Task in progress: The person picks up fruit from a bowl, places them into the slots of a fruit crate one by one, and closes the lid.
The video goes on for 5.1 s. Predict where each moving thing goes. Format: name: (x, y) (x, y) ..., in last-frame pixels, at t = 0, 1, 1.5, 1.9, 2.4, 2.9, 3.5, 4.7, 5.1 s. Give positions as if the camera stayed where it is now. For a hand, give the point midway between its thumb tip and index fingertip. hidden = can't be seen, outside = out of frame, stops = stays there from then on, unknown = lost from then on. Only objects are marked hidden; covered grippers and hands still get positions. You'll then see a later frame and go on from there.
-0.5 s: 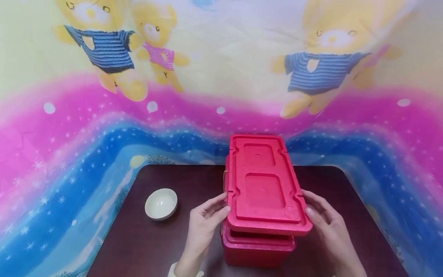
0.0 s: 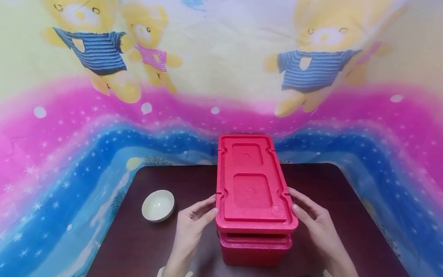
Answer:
red foam crate lid: (251, 178) (257, 147) (261, 156) (257, 184) (250, 188) stops
left hand: (218, 205) (213, 188) (206, 179) (207, 179) (218, 182) (220, 185) (223, 186) (221, 181) (223, 152)
right hand: (293, 197) (293, 178) (298, 177) unknown

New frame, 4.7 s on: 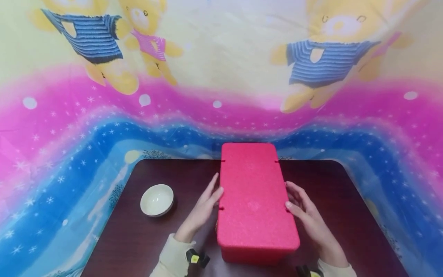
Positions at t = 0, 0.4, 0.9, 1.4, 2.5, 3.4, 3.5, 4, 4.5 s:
left hand: (222, 180) (224, 148) (228, 147) (227, 147) (228, 148) (226, 189) (226, 201) (226, 214) unknown
right hand: (290, 190) (287, 151) (278, 148) (277, 148) (277, 148) (286, 188) (289, 199) (292, 210) unknown

